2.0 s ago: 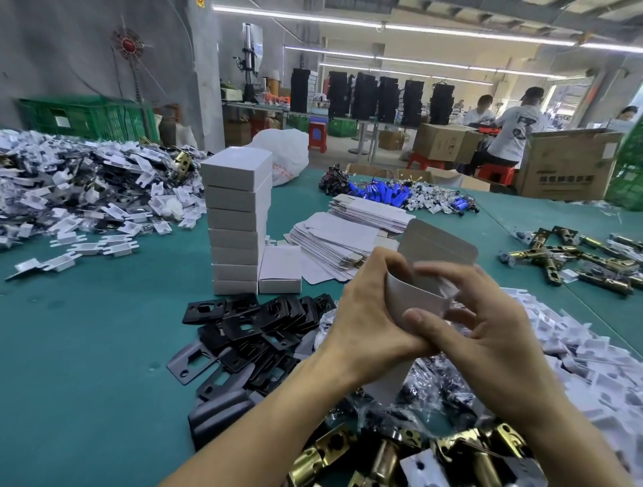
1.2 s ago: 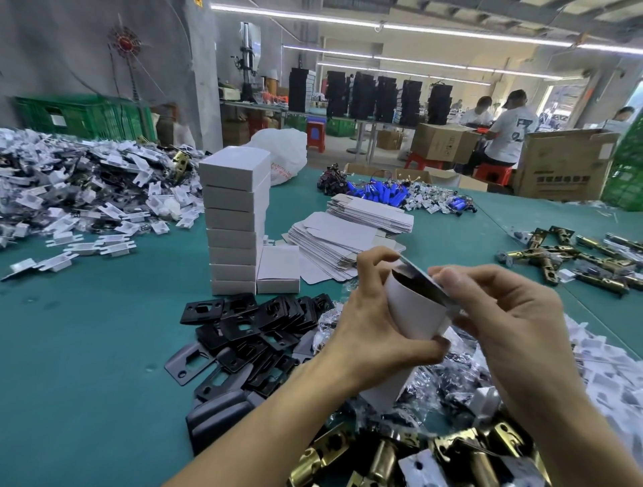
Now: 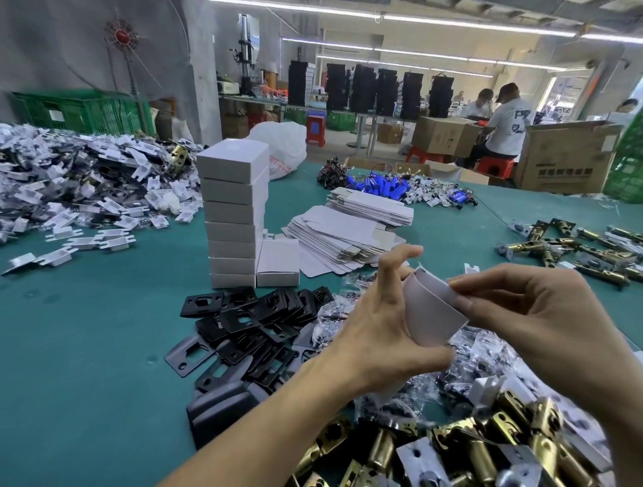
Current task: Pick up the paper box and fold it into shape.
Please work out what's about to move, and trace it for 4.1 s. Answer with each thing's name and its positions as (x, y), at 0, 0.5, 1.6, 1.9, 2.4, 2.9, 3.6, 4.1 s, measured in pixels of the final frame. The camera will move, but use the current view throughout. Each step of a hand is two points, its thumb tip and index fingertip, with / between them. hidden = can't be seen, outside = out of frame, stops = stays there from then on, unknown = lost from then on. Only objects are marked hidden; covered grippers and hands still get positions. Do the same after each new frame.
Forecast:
white paper box: (424, 321) (410, 312) (419, 316) (416, 317) (417, 317) (419, 306) (429, 312) (405, 347)
left hand: (443, 342)/(418, 249) (438, 324)/(409, 242) (439, 335)/(422, 251) (439, 335)/(423, 253) (436, 335)/(415, 252) (441, 333)/(409, 233) (441, 344)/(422, 244) (450, 305)/(430, 268)
right hand: (458, 306)/(448, 289) (461, 295)/(447, 263) (436, 281)/(439, 276) (436, 282)/(436, 277) (431, 283)/(413, 257) (439, 289)/(430, 267) (448, 281)/(448, 272) (435, 290)/(430, 269)

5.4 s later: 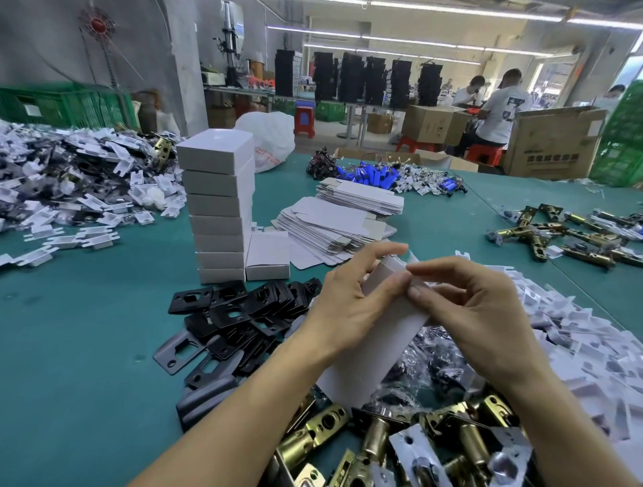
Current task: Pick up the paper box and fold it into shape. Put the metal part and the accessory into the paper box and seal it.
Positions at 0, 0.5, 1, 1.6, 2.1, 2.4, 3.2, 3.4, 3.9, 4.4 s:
white paper box: (380, 336) (380, 335) (390, 312) (400, 239) (361, 248) (342, 250) (336, 227) (332, 218) (342, 224) (396, 289)
brass door latch: (311, 435) (311, 435) (311, 435) (311, 435) (311, 435) (311, 435) (311, 435) (327, 398) (448, 250) (464, 237)
left hand: (407, 272)/(408, 249) (426, 342)/(396, 266) (419, 322)/(397, 257) (366, 203)/(410, 257) (395, 244)/(405, 249) (361, 255)/(354, 248) (366, 237)/(344, 219) (360, 226)/(340, 211) (369, 242)/(350, 225) (396, 330)/(391, 299)
right hand: (407, 293)/(403, 272) (400, 301)/(395, 270) (409, 291)/(394, 258) (405, 276)/(433, 210) (369, 308)/(364, 246) (358, 325)/(351, 278) (328, 439)/(323, 406) (337, 419)/(337, 384) (475, 254)/(482, 232) (493, 234)/(499, 195)

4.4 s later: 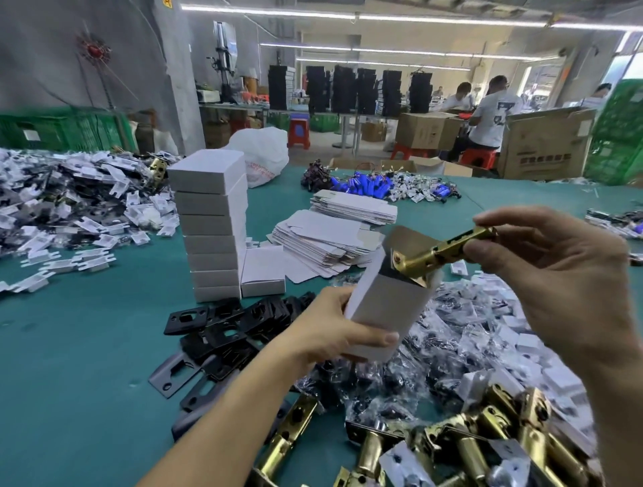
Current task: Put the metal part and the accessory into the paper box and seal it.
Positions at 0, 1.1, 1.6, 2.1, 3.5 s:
white paper box: (389, 301) (356, 259) (367, 268) (368, 271) (386, 283)
small white plastic insert: hidden hidden hidden (505, 313) (398, 250)
left hand: (390, 343)/(385, 311) (385, 294)/(368, 276) (390, 301)/(379, 280) (392, 303)/(381, 281) (400, 318)/(392, 296)
right hand: (475, 246)/(480, 207) (525, 295)/(497, 289) (501, 344)/(489, 324) (506, 314)/(503, 306) (405, 242)/(397, 241)

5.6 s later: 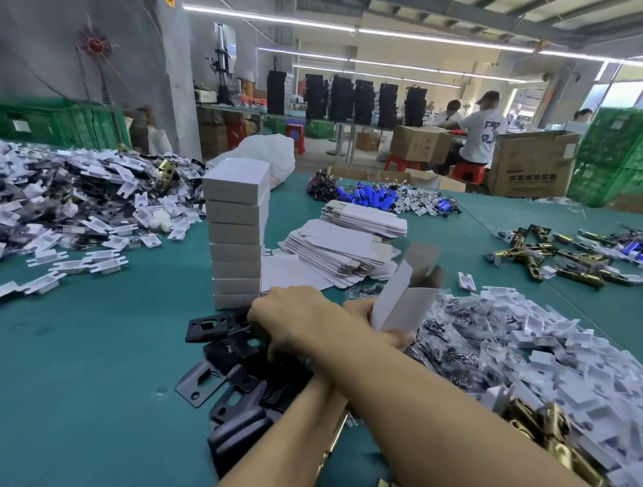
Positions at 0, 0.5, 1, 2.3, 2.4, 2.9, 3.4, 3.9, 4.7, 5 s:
white paper box: hidden hidden (385, 312) (402, 290) (402, 290) (393, 289) (398, 296) (372, 272) (408, 319) (406, 325)
black strike plate: hidden hidden (340, 253) (413, 271) (411, 273) hidden hidden hidden hidden hidden
small clear bag of screws: hidden hidden hidden hidden hidden hidden hidden (420, 337) (433, 267) (422, 285)

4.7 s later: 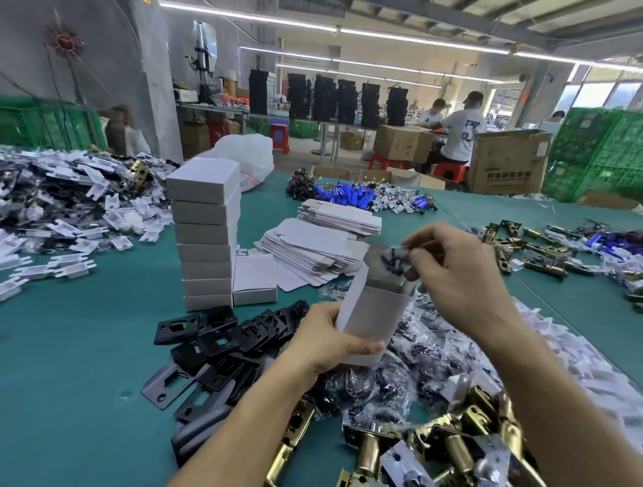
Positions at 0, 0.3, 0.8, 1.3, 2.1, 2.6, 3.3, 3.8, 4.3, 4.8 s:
white paper box: (375, 313) (373, 319) (370, 318) (373, 317) (406, 339) (412, 345) (405, 345) (411, 351) (404, 348) (404, 352)
small clear bag of screws: (394, 262) (384, 279) hidden hidden hidden hidden hidden hidden hidden hidden
left hand: (382, 351)/(370, 324) (383, 354)/(371, 327) (381, 350)/(371, 327) (388, 345)/(377, 318) (389, 310)/(395, 290) (392, 313)/(387, 293) (379, 292)/(383, 284) (407, 323)/(387, 304) (395, 318)/(388, 291) (395, 316)/(396, 303)
right hand: (416, 247)/(402, 246) (390, 267)/(384, 260) (383, 310)/(361, 300) (399, 279)/(405, 259) (407, 312)/(396, 291) (422, 293)/(413, 297) (403, 303)/(407, 296) (412, 323)/(396, 304) (404, 322)/(398, 299) (420, 334)/(406, 313)

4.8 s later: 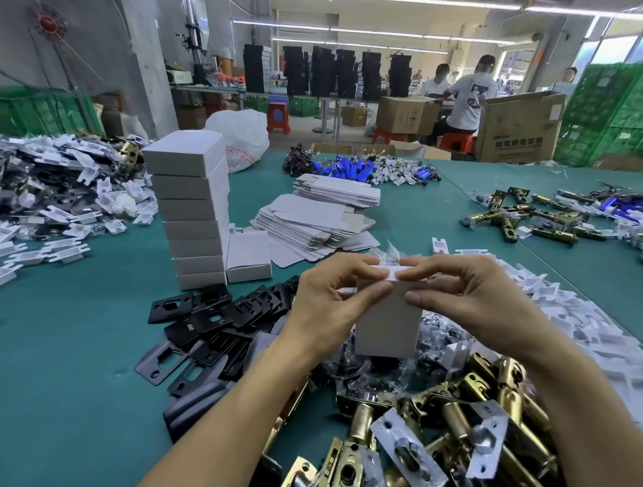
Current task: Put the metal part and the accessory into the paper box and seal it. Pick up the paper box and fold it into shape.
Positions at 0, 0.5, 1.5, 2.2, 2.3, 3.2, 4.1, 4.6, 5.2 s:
white paper box: (387, 315) (388, 271) (306, 220) (252, 240) stops
flat white paper box blank: (308, 211) (308, 211) (308, 211) (308, 211) (308, 211) (308, 211) (310, 216) (317, 215) (415, 238)
left hand: (388, 285)/(388, 270) (389, 272)/(364, 221) (307, 224)/(310, 247) (256, 245)/(253, 259) (256, 244)/(252, 261) (348, 237)/(353, 234) (356, 239)/(340, 236) (335, 237)/(334, 229) (395, 315)/(382, 273)
right hand: (413, 301)/(399, 281) (429, 244)/(421, 230) (395, 255)/(403, 224) (397, 258)/(392, 242) (398, 259)/(392, 242) (401, 270)/(396, 270) (373, 324)/(369, 307) (373, 320)/(371, 310) (419, 275)/(417, 259)

